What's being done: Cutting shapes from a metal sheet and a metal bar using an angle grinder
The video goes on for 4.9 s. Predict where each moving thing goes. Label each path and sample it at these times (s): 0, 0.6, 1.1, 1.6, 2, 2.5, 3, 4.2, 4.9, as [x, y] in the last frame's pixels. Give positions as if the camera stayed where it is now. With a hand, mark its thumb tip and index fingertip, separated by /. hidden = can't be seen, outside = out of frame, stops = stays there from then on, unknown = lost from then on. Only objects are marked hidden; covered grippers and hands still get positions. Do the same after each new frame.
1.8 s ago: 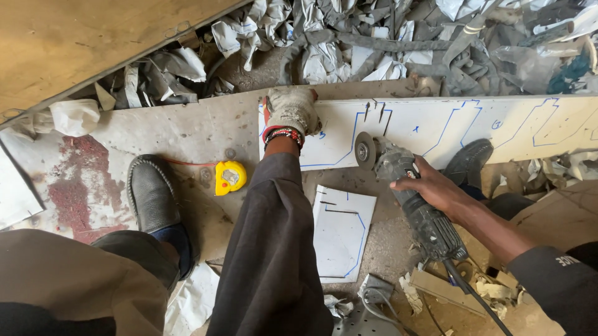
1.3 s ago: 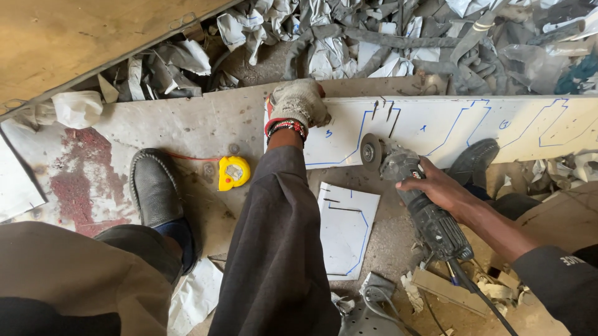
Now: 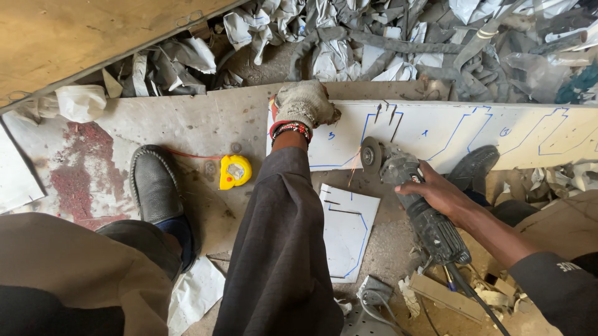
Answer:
angle grinder: [425, 210] [431, 199] [440, 183] [428, 197] [423, 208] [423, 211] [421, 211] [419, 209] [422, 206]
right hand: [400, 187]/[419, 160] [418, 176]/[429, 151] [416, 161]/[426, 137] [401, 178]/[411, 150] [398, 186]/[408, 158] [410, 189]/[424, 164] [397, 193]/[411, 163] [394, 181]/[420, 160] [401, 176]/[422, 154]

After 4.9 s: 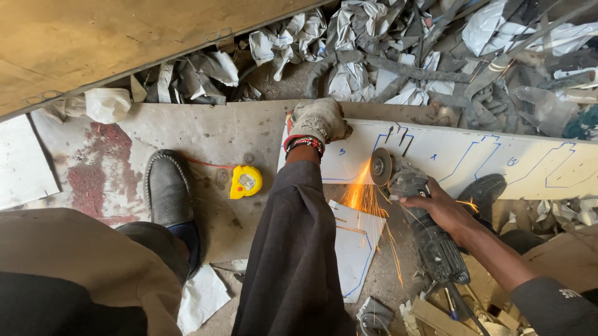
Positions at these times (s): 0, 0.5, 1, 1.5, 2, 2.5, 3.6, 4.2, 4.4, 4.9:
angle grinder: [428, 229] [427, 223] [431, 218] [431, 214] [423, 222] [422, 224] [421, 231] [423, 227] [426, 224] [426, 220]
right hand: [409, 197]/[430, 177] [404, 192]/[423, 170] [402, 187]/[424, 165] [402, 190]/[421, 167] [403, 193]/[426, 172] [401, 197]/[411, 179] [388, 213]/[401, 193] [394, 199]/[421, 176] [389, 200]/[415, 171] [390, 191]/[416, 165]

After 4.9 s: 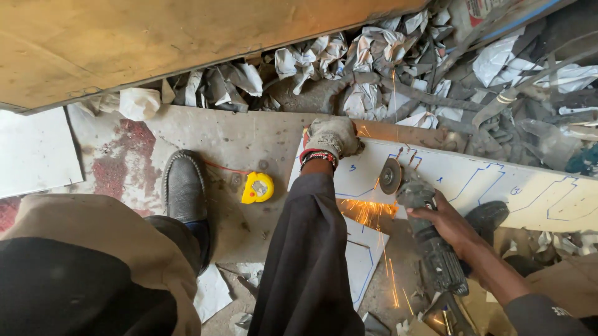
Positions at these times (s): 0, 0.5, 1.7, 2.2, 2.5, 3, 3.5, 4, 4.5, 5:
angle grinder: [431, 238] [431, 233] [427, 248] [425, 249] [425, 250] [428, 250] [432, 250] [426, 252] [548, 294] outside
long white metal sheet with blue outlines: [470, 187] [469, 186] [470, 189] [470, 189] [471, 189] [475, 188] [474, 188] [473, 189] [492, 195] [480, 217]
left hand: [358, 142]/[349, 143] [356, 142]/[349, 143] [358, 143]/[352, 144] [356, 142]/[351, 141] [356, 141]/[351, 141] [359, 143]/[353, 141] [359, 143]/[354, 139] [361, 144]/[353, 141] [363, 154]/[358, 142] [283, 155]/[280, 129]
right hand: [398, 207]/[424, 185] [409, 204]/[435, 186] [399, 222]/[419, 209] [406, 222]/[430, 204] [407, 221]/[431, 202] [397, 223]/[422, 199] [419, 223]/[437, 201] [406, 224]/[430, 204] [527, 276]/[516, 231] outside

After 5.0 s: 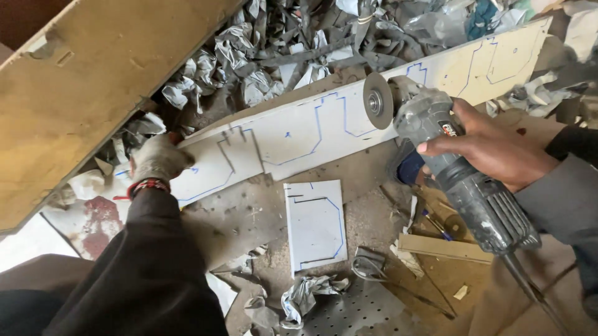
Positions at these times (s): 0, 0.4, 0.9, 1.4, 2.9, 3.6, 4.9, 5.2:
angle grinder: [460, 175] [423, 164] [382, 172] [378, 160] [360, 125] [360, 125] [355, 126] [354, 128]
long white metal sheet with blue outlines: [334, 124] [320, 127] [301, 127] [297, 128] [308, 130] [307, 129] [313, 131] [303, 128]
left hand: [194, 161]/[187, 144] [183, 162]/[179, 150] [187, 166]/[189, 148] [179, 115]/[166, 115] [289, 137]/[271, 113] [288, 134]/[271, 112] [291, 138]/[273, 112] [283, 119]/[258, 106]
right hand: [423, 144]/[461, 99] [386, 138]/[395, 101] [344, 154]/[375, 116] [345, 149]/[375, 115] [334, 117]/[339, 102] [331, 117]/[352, 98] [331, 120]/[335, 104] [329, 122]/[336, 106]

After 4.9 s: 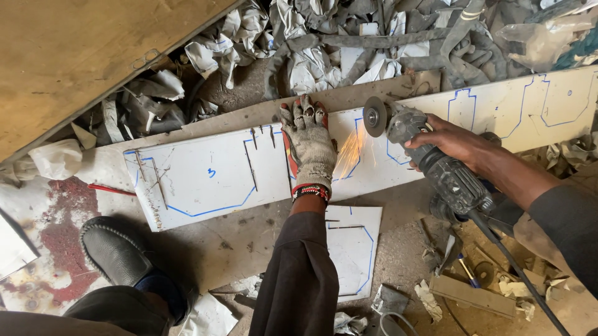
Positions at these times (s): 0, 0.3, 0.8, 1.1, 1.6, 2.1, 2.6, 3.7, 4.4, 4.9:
angle grinder: [436, 161] [434, 162] [430, 166] [426, 169] [427, 170] [427, 173] [427, 171] [425, 170] [453, 170] [449, 169]
left hand: [331, 143]/[318, 106] [334, 122]/[307, 98] [332, 124]/[310, 98] [332, 126]/[313, 99] [330, 130]/[315, 103] [332, 136]/[317, 107] [332, 137]/[318, 106] [330, 140]/[317, 106] [338, 141]/[317, 105] [338, 145]/[317, 107]
right hand: [410, 147]/[412, 122] [406, 148]/[411, 125] [400, 144]/[408, 127] [399, 152]/[405, 143] [407, 150]/[415, 133] [387, 156]/[401, 148] [399, 149]/[413, 124] [397, 148]/[415, 119] [443, 149]/[448, 125] [437, 146]/[445, 122]

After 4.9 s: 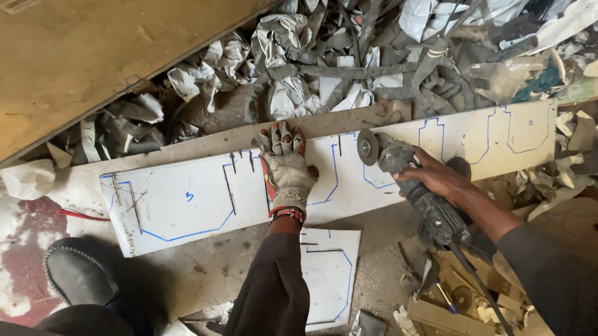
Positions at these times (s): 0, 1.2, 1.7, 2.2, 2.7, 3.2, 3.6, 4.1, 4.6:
angle grinder: [422, 194] [417, 188] [418, 189] [414, 191] [414, 188] [413, 190] [415, 192] [416, 198] [409, 228]
left hand: [316, 168]/[296, 132] [286, 168]/[282, 137] [265, 158]/[267, 135] [263, 155]/[266, 132] [316, 168]/[298, 132] [317, 168]/[297, 132] [317, 166]/[295, 133] [312, 169]/[296, 135] [310, 171]/[292, 132]
right hand: [410, 171]/[418, 148] [385, 163]/[400, 136] [398, 166]/[404, 149] [391, 173]/[400, 152] [399, 168]/[414, 142] [389, 173]/[408, 145] [400, 169]/[417, 145] [400, 179]/[409, 156] [378, 211]/[401, 181]

